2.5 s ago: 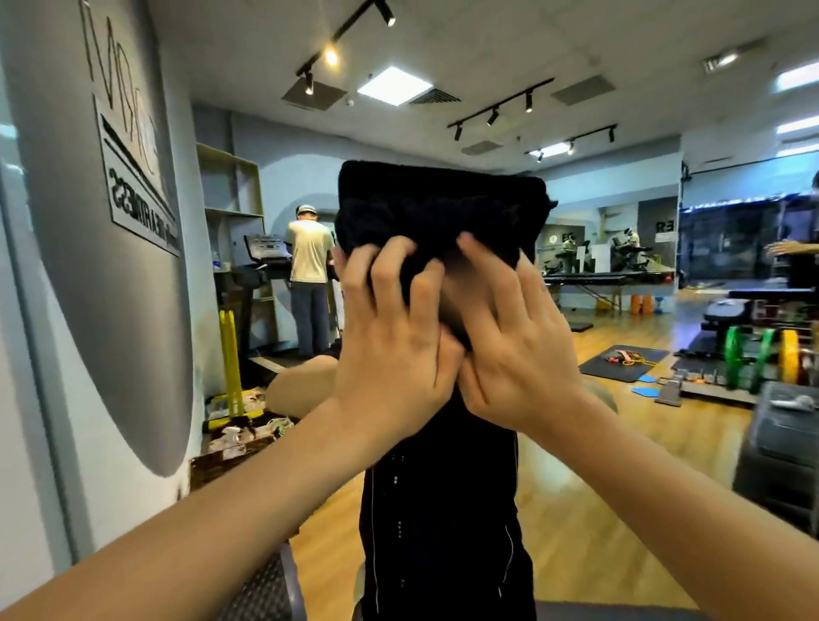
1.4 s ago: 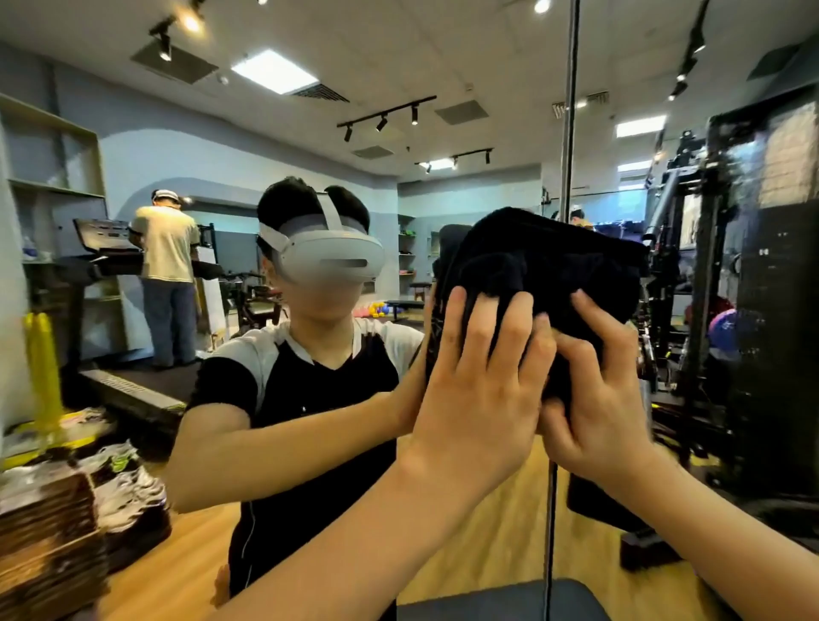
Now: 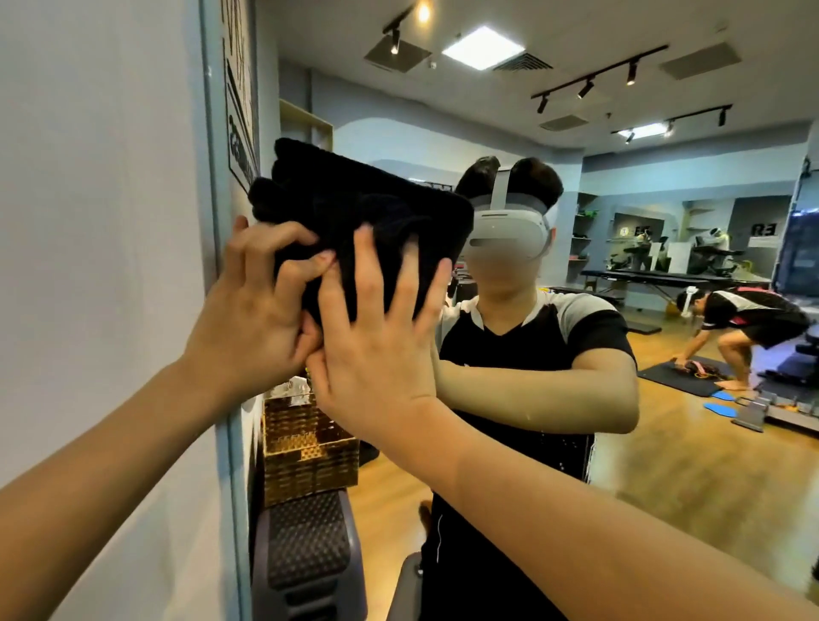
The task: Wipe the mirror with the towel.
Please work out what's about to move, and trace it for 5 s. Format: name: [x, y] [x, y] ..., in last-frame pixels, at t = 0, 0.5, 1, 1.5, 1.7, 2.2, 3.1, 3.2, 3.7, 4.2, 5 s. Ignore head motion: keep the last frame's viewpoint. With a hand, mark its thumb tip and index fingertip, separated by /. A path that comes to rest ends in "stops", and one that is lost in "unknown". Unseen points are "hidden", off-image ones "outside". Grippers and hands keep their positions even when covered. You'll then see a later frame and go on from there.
black towel: [358, 224] [282, 233] [295, 338] [434, 371] [543, 378] outside outside outside [588, 452] [327, 411] [292, 527]
left hand: [318, 297]/[316, 251] [255, 299]/[244, 263] [274, 406]/[269, 365] [446, 451]/[439, 390] [565, 466]/[560, 401] outside outside outside [505, 509]/[530, 455] [277, 460]/[276, 409] [259, 592]/[259, 551]
right hand: [321, 331]/[340, 262] [264, 335]/[273, 273] [295, 426]/[296, 367] [469, 455]/[468, 397] [583, 465]/[582, 401] outside outside outside [526, 544]/[542, 468] [304, 495]/[299, 433] outside/[278, 554]

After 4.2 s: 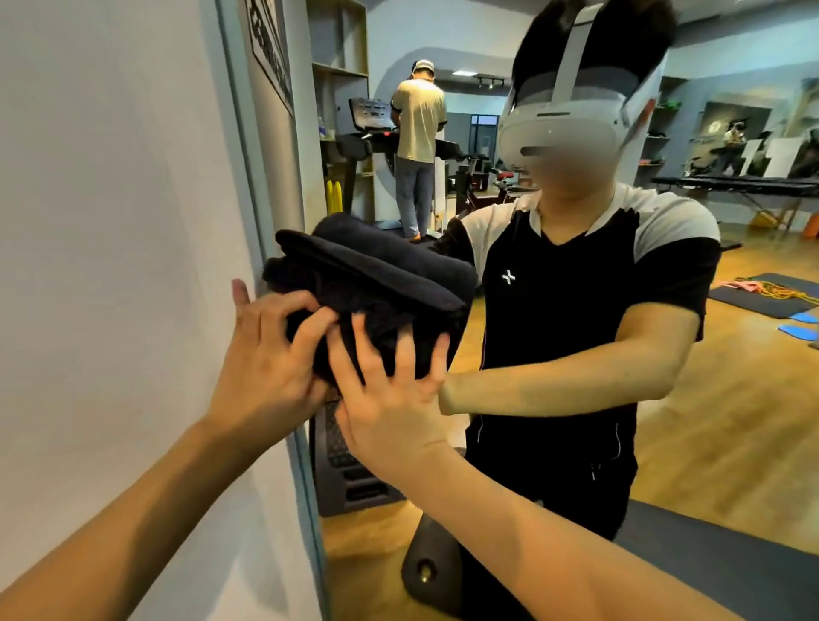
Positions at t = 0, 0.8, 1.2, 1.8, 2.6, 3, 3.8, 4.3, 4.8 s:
black towel: [371, 305] [344, 412] [348, 373] [369, 397] [654, 455] outside outside outside outside
left hand: [325, 350]/[320, 300] [318, 462]/[315, 429] [335, 436]/[313, 385] [360, 441]/[353, 408] [645, 522]/[641, 484] outside outside outside outside
right hand: [352, 383]/[344, 324] [343, 490]/[332, 433] [350, 437]/[323, 391] [390, 458]/[381, 410] [659, 544]/[676, 477] outside outside outside outside/[817, 585]

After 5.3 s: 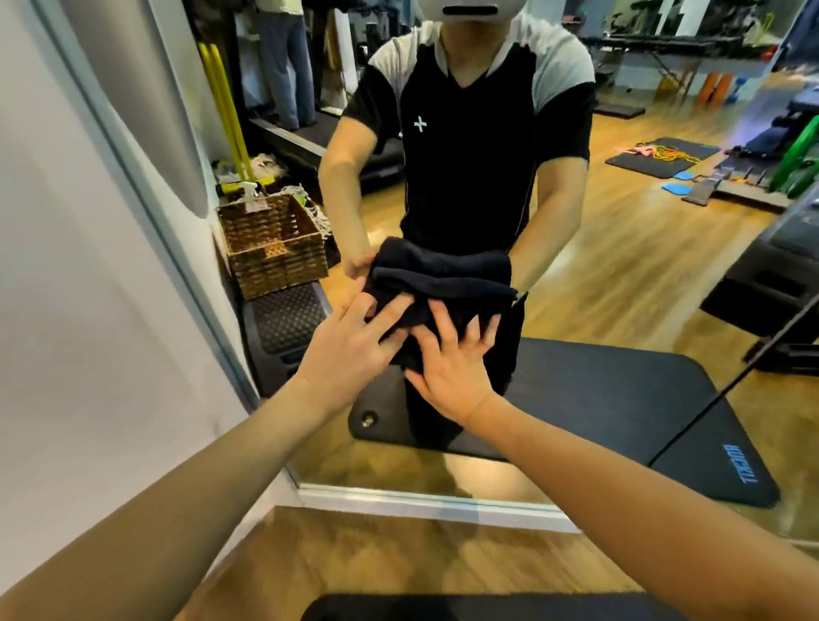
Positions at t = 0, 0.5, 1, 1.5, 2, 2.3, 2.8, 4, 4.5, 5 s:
black towel: [442, 301] [258, 296] [271, 349] [303, 352] [458, 359] [580, 368] [672, 381] [483, 400] [313, 391] [303, 424]
left hand: [382, 328]/[388, 324] [210, 315]/[217, 307] [239, 372]/[239, 366] [294, 383]/[296, 375] [455, 386]/[457, 381] [566, 397]/[566, 393] [651, 406]/[652, 404] [431, 416]/[435, 413] [273, 412]/[276, 409] [265, 453]/[270, 448]
right hand: [403, 367]/[412, 320] [238, 352]/[240, 301] [272, 393]/[259, 358] [333, 394]/[313, 366] [486, 400]/[475, 376] [598, 406]/[587, 387] [687, 415]/[680, 395] [465, 437]/[454, 413] [305, 422]/[294, 408] [308, 464]/[293, 438]

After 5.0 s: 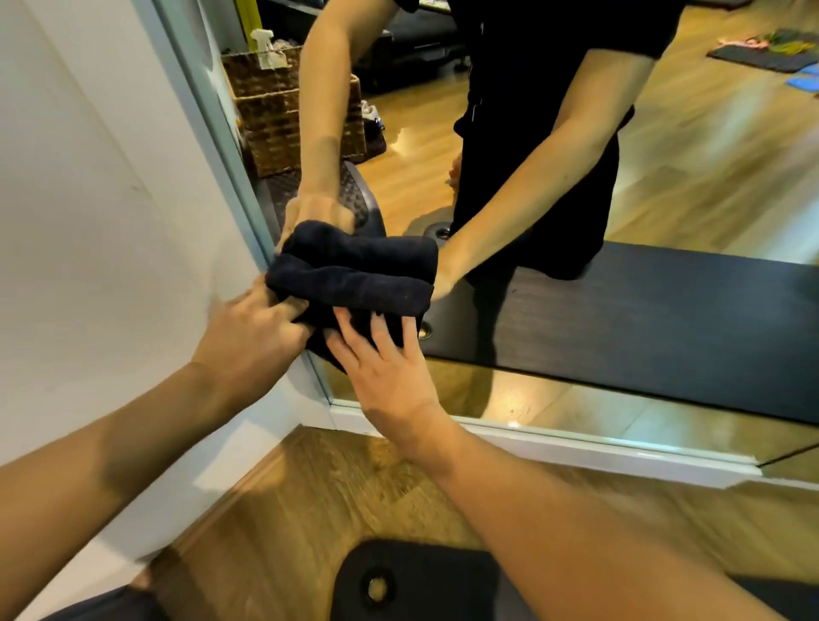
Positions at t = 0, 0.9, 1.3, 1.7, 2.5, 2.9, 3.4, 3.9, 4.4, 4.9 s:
black towel: [352, 298] [690, 334] outside outside [732, 440] [626, 421] [391, 397] [363, 378] [326, 238] [532, 285]
left hand: [290, 338]/[299, 329] [664, 381]/[664, 384] [815, 438]/outside [759, 453]/[777, 439] [698, 475]/[706, 458] [571, 451]/[578, 437] [351, 413]/[356, 399] [326, 388]/[333, 379] [249, 212]/[262, 200] [466, 274]/[453, 276]
right hand: [359, 362]/[335, 319] [723, 401]/[699, 362] outside [805, 472]/[799, 437] [736, 497]/[723, 474] [615, 476]/[607, 454] [375, 430]/[358, 404] [380, 429]/[364, 401] [315, 215]/[308, 204] [513, 279]/[501, 274]

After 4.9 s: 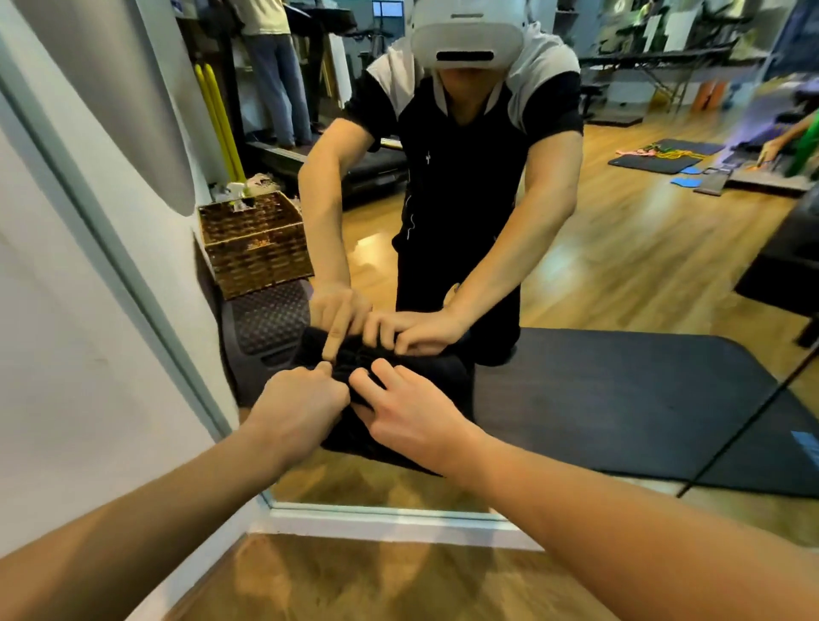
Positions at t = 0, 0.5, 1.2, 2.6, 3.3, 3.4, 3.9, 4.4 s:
black towel: [381, 403] [736, 401] [798, 293] hidden hidden hidden hidden hidden
left hand: [331, 401]/[327, 401] [715, 396]/[709, 394] [776, 288]/[770, 285] unknown
right hand: [361, 403]/[361, 397] [761, 404]/[748, 408] outside/[758, 301] unknown

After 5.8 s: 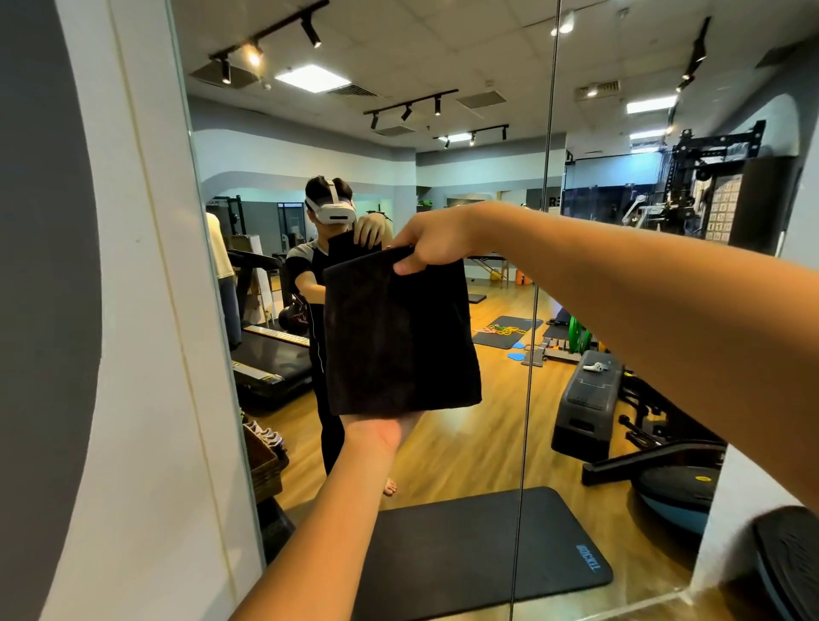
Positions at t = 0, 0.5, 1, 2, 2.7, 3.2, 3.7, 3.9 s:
black towel: [402, 335] [393, 334] [400, 312] [600, 181] [595, 57] [593, 65] [585, 26] [589, 26]
right hand: [395, 266]/[391, 274] [388, 282]/[409, 284] [437, 278]/[439, 282] [640, 150]/[642, 141] [609, 51]/[635, 13] [588, 76]/[596, 35] [598, 11]/outside [605, 10]/outside

